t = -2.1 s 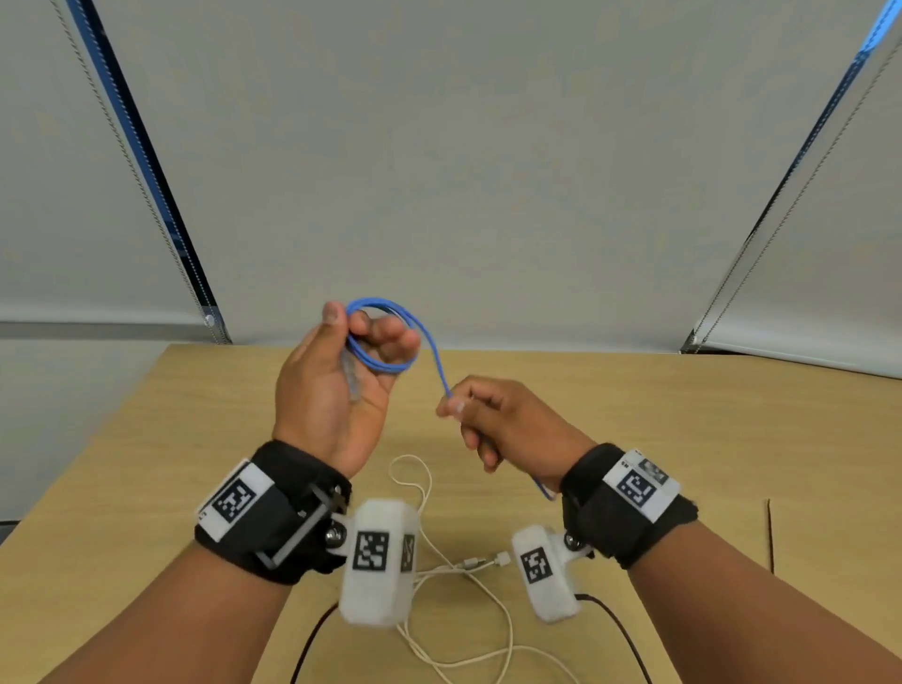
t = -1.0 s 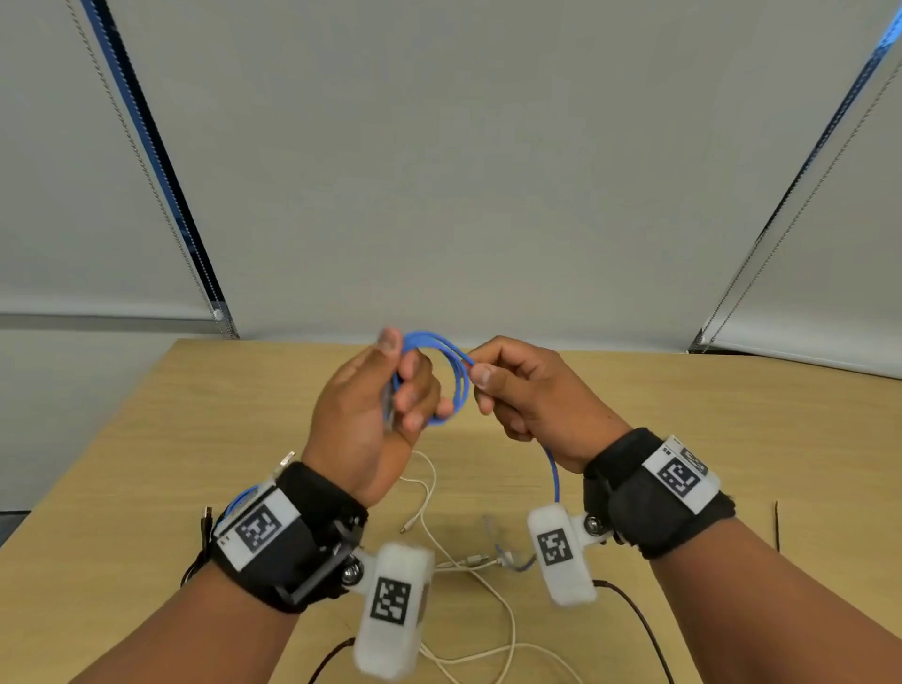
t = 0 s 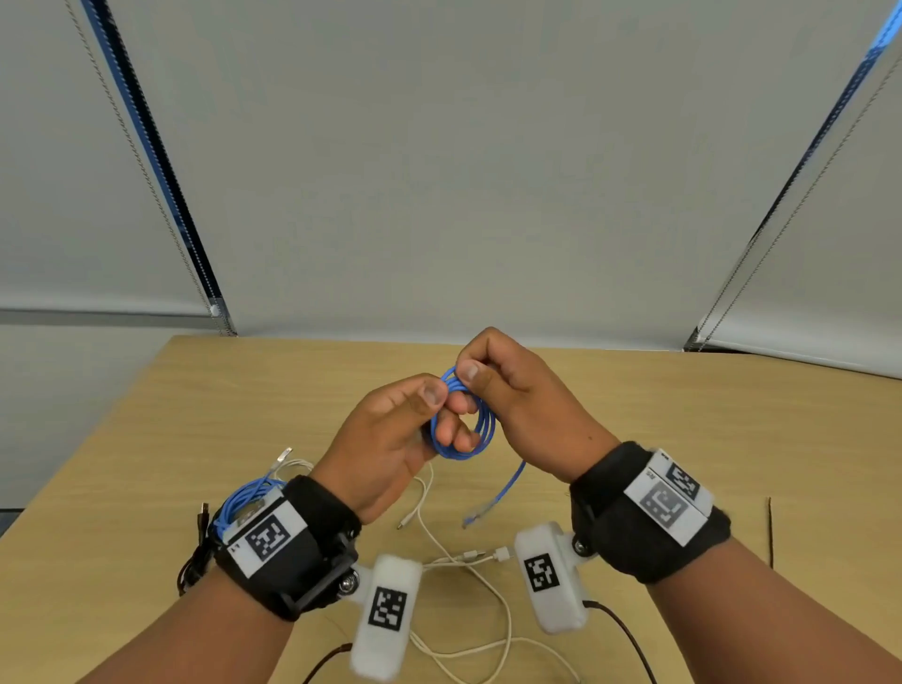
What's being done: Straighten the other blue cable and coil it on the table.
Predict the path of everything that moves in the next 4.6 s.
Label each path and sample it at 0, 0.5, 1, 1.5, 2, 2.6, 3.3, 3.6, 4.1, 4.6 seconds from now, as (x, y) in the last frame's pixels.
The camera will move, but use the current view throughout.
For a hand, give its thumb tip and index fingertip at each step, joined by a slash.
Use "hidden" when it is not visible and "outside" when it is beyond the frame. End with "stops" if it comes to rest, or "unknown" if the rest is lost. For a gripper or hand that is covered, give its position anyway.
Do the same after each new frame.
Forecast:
blue network cable: (462, 417) (469, 439) (449, 413) (431, 408) (420, 413) (412, 419) (447, 419) (444, 432) (437, 436) (391, 409)
left hand: (441, 384)/(464, 410) (445, 400)/(459, 434) (416, 376)/(435, 400) (400, 389)/(424, 410) (397, 387)/(418, 414) (389, 395)/(395, 419) (419, 408)/(431, 436) (412, 414)/(425, 439) (414, 411)/(425, 440) (361, 400)/(377, 416)
right hand: (465, 365)/(465, 384) (474, 382)/(475, 400) (469, 398)/(462, 402) (431, 413)/(411, 412) (437, 415)/(429, 424) (454, 405)/(472, 432) (471, 419)/(463, 408) (484, 396)/(478, 370) (446, 435)/(433, 433) (447, 457)/(418, 470)

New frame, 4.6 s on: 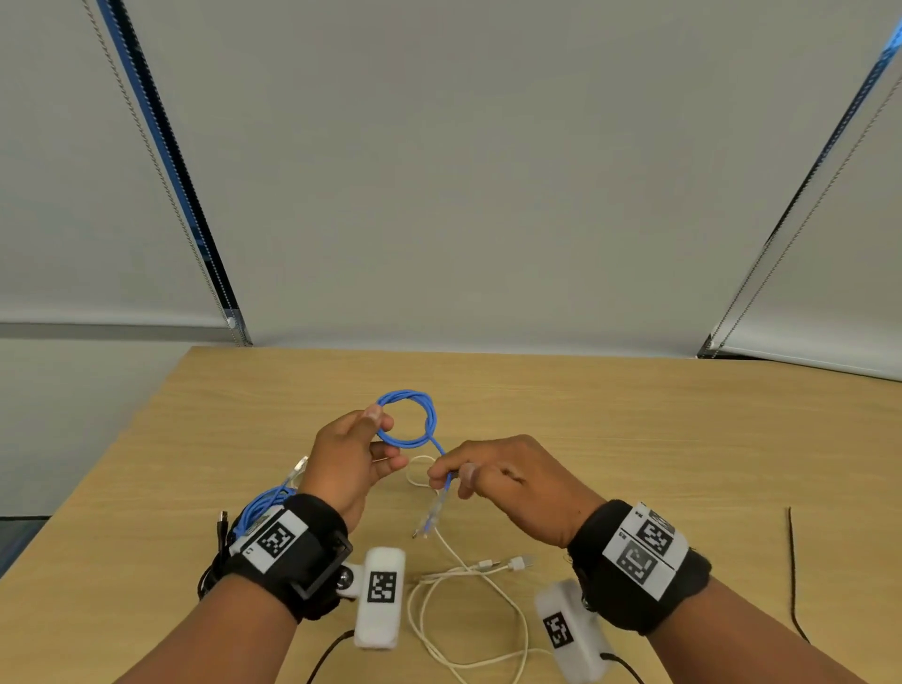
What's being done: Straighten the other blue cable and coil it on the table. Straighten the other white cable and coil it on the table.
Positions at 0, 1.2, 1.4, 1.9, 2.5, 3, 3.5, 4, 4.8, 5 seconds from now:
blue network cable: (406, 419) (438, 405) (446, 420) (421, 436) (303, 484) (308, 484) (316, 484) stops
short white USB cable: (431, 515) (431, 515) (431, 515) (431, 515) (431, 515) (396, 477) (468, 418) (451, 423) (455, 421) (452, 405)
left hand: (375, 409)/(392, 425) (423, 404)/(444, 420) (434, 419)/(452, 430) (408, 430)/(422, 429) (268, 461)/(284, 458) (375, 436)/(363, 392) (392, 415)/(402, 438) (405, 419)/(409, 429) (429, 415)/(427, 441) (393, 362)/(409, 384)
right hand: (462, 467)/(434, 479) (462, 443)/(449, 432) (473, 410)/(464, 394) (446, 435)/(437, 422) (435, 531)/(447, 542) (436, 452)/(431, 464) (557, 402)/(544, 406) (487, 428)/(490, 442) (459, 430)/(446, 414) (467, 429)/(463, 443)

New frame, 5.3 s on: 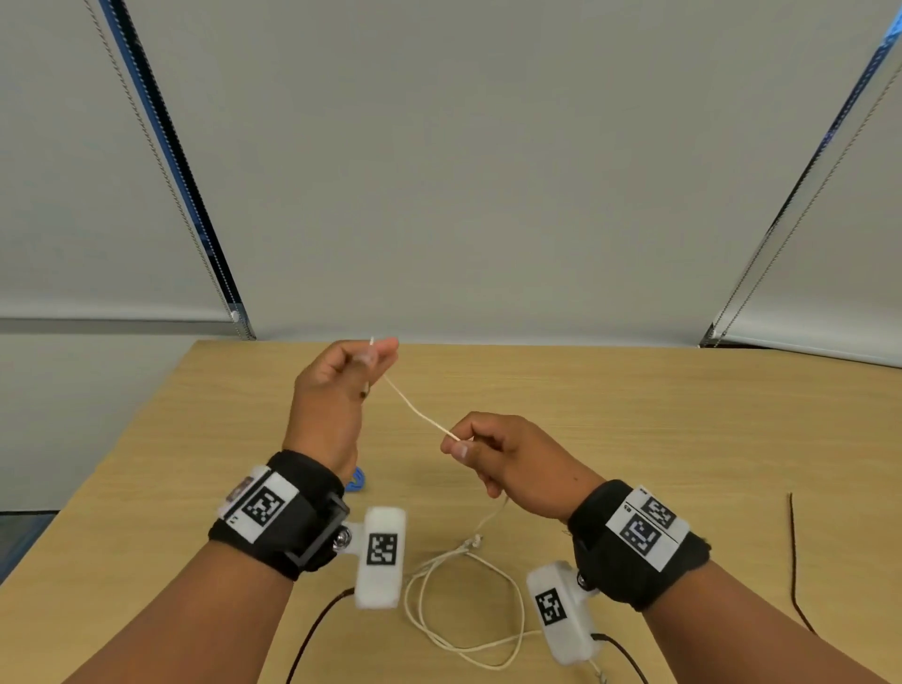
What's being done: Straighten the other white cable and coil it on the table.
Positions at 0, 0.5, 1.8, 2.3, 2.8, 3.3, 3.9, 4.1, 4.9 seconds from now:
short white USB cable: (417, 410) (449, 416) (456, 445) (452, 433) (433, 422) (437, 436) stops
left hand: (369, 355)/(386, 354) (442, 407)/(447, 434) (442, 432)/(463, 442) (435, 419)/(453, 421) (420, 406)/(435, 417) (416, 425)/(421, 443) (422, 423)/(432, 436) (418, 413)/(428, 428) (433, 437)/(444, 427)
right hand: (452, 442)/(448, 456) (471, 384)/(470, 397) (458, 407)/(459, 417) (472, 419)/(466, 417) (440, 429)/(441, 427) (466, 421)/(466, 430) (466, 429)/(463, 431) (451, 426)/(459, 432) (456, 435)/(464, 437)

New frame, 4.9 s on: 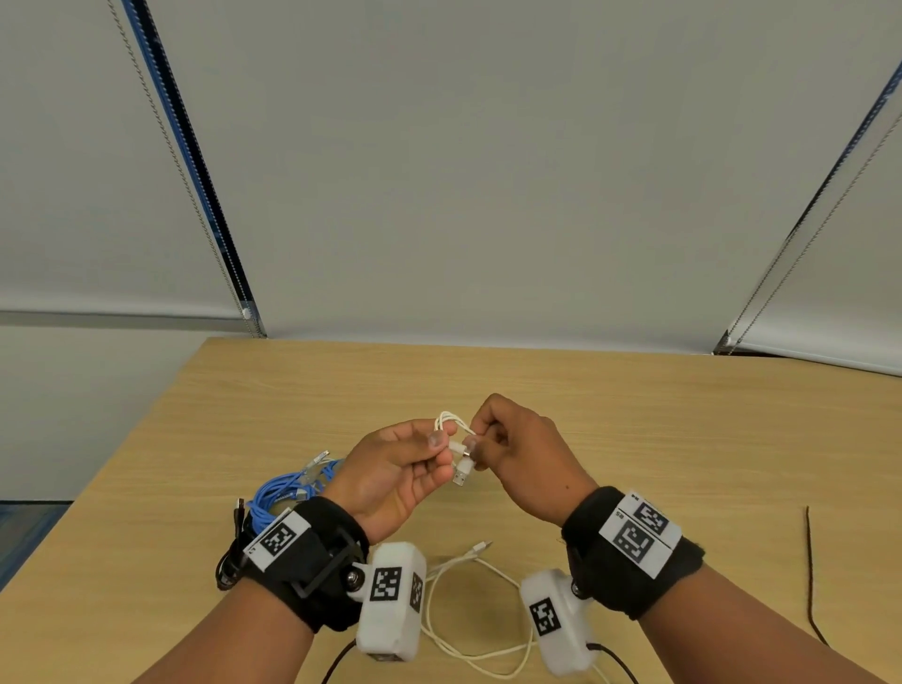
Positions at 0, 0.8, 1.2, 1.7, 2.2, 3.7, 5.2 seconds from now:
short white USB cable: (455, 441) (434, 455) (334, 474) (327, 473) stops
long white USB cable: (478, 613) (478, 613) (465, 622) (429, 541) (518, 482) (468, 434) (512, 479)
left hand: (445, 442)/(456, 432) (418, 447)/(423, 453) (322, 448)/(331, 447) (448, 482)/(457, 472) (443, 425)/(420, 393) (364, 386)/(378, 395) (495, 492)/(489, 488)
right hand: (468, 440)/(476, 442) (459, 450)/(457, 452) (453, 570)/(445, 554) (458, 458)/(459, 472) (517, 411)/(517, 423) (575, 394)/(530, 424) (496, 464)/(490, 429)

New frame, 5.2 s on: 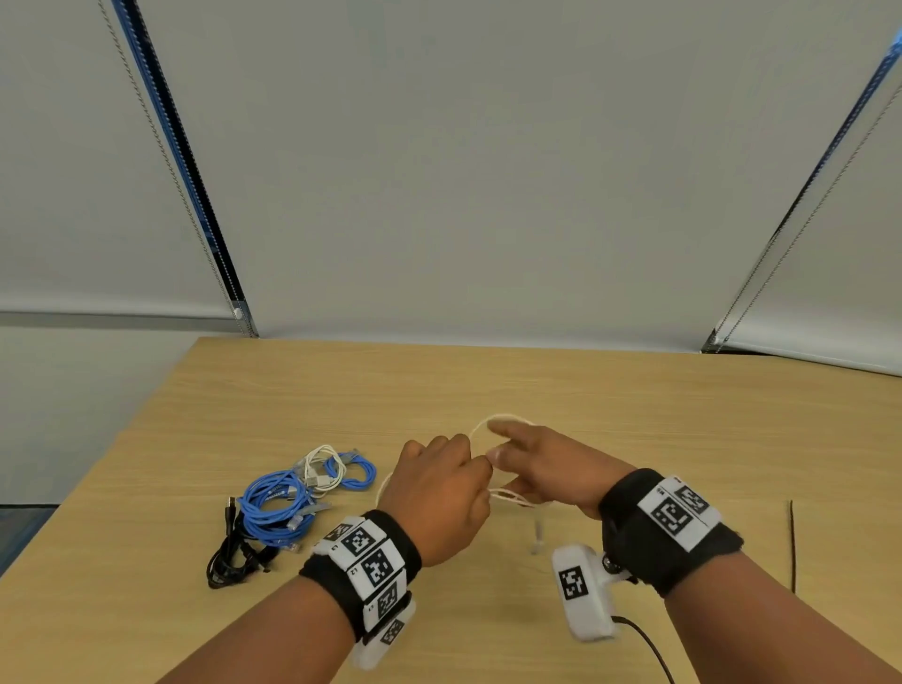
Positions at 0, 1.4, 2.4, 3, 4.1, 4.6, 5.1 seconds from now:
long white USB cable: (500, 472) (481, 426) (466, 403) (482, 453) (471, 408) (449, 393) (414, 422)
left hand: (485, 487)/(479, 483) (394, 388)/(414, 373) (381, 357)/(398, 362) (451, 405)/(475, 429) (452, 405)/(471, 431) (426, 357)/(436, 387) (388, 351)/(399, 371)
right hand: (486, 459)/(480, 425) (493, 416)/(480, 423) (488, 444)/(491, 456) (478, 390)/(474, 414) (497, 383)/(499, 400) (490, 388)/(483, 401) (448, 465)/(455, 485)

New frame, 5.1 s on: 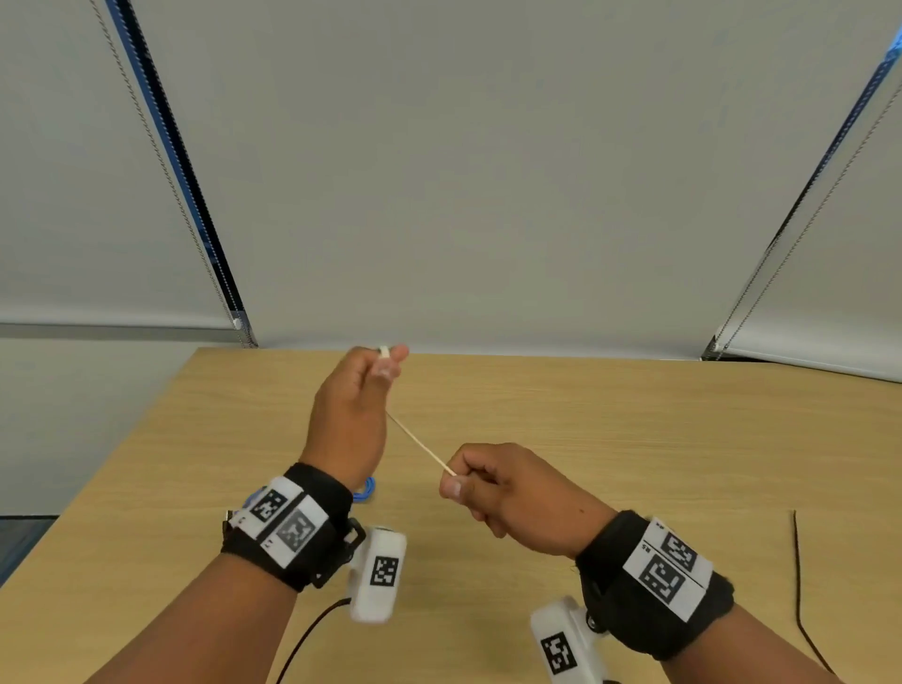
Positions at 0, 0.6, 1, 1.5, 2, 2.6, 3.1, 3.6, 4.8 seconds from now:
long white USB cable: (411, 434) (425, 443) (404, 419) (454, 435) (480, 483) (454, 451) (437, 458) (421, 467) (450, 435)
left hand: (384, 363)/(396, 383) (409, 408)/(401, 444) (368, 380)/(385, 414) (448, 438)/(452, 467) (467, 458)/(473, 473) (436, 429)/(452, 440) (424, 439)/(438, 452) (409, 444)/(416, 455) (426, 422)/(439, 431)
right hand: (445, 478)/(453, 499) (497, 431)/(502, 436) (490, 442)/(481, 455) (451, 452)/(454, 477) (474, 432)/(478, 451) (490, 443)/(482, 450) (447, 466)/(439, 483) (452, 448)/(469, 474) (481, 420)/(476, 417)

